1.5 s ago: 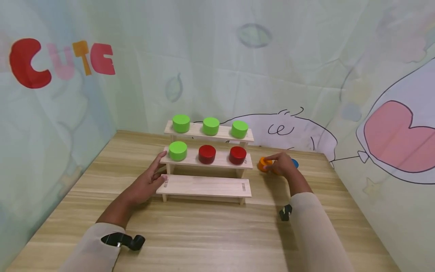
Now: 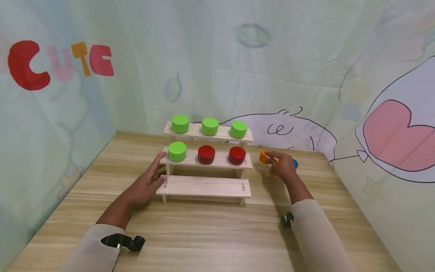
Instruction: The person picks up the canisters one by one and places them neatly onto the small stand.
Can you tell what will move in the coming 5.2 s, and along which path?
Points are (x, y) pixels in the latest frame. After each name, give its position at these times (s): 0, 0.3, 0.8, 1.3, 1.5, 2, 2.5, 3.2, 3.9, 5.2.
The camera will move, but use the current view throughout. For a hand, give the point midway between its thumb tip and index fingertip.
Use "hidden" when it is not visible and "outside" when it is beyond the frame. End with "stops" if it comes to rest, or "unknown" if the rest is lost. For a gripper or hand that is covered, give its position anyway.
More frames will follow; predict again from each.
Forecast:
orange round canister: (266, 157) (269, 153) (273, 145) (267, 138) (262, 136) (238, 137) (205, 148) (179, 168) (174, 181) (174, 180)
right hand: (258, 154) (260, 150) (264, 143) (257, 137) (254, 137) (230, 138) (197, 150) (173, 168) (167, 179) (169, 179)

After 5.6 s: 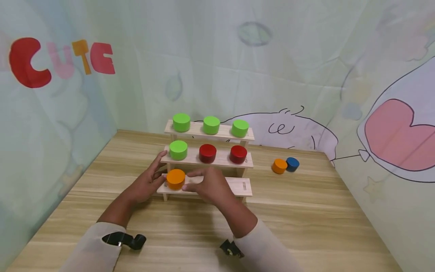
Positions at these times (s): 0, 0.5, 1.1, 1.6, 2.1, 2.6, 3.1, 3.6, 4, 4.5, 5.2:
orange round canister: (279, 166) (279, 166) (279, 166) (279, 166) (279, 166) (279, 166) (280, 165) (279, 165) (279, 163) (282, 158) (279, 151)
right hand: (177, 181) (191, 183) (231, 168) (256, 150) (266, 151) (268, 158) (269, 164) (270, 165) (269, 161) (271, 155) (269, 148)

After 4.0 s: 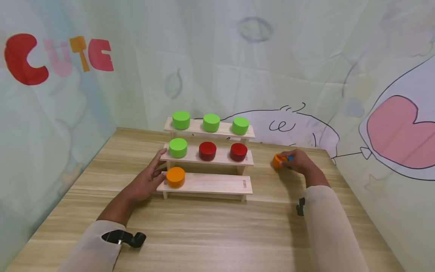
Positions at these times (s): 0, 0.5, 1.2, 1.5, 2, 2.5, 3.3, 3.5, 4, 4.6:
orange round canister: (279, 161) (282, 156) (280, 149) (278, 148) (274, 144) (258, 143) (216, 164) (209, 171) (205, 177) (205, 178)
right hand: (270, 159) (272, 153) (270, 146) (269, 145) (264, 142) (247, 141) (206, 165) (200, 169) (195, 177) (194, 177)

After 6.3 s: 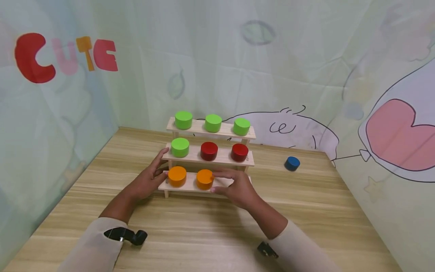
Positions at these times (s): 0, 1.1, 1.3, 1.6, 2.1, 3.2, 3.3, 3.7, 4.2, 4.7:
right hand: (204, 181) (242, 182) (251, 178) (264, 170) (271, 163) (283, 162) stops

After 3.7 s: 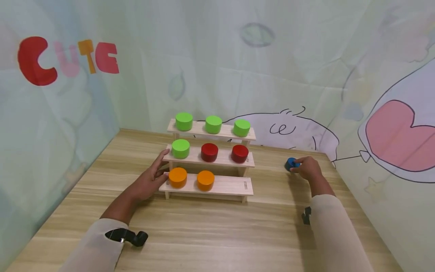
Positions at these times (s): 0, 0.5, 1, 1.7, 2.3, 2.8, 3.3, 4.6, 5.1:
blue round canister: (292, 165) (292, 164) (292, 164) (295, 157) (297, 152) (292, 147) (279, 149) (243, 170) (240, 179)
right hand: (284, 164) (283, 165) (283, 164) (286, 156) (288, 150) (284, 146) (272, 149) (237, 171) (233, 181)

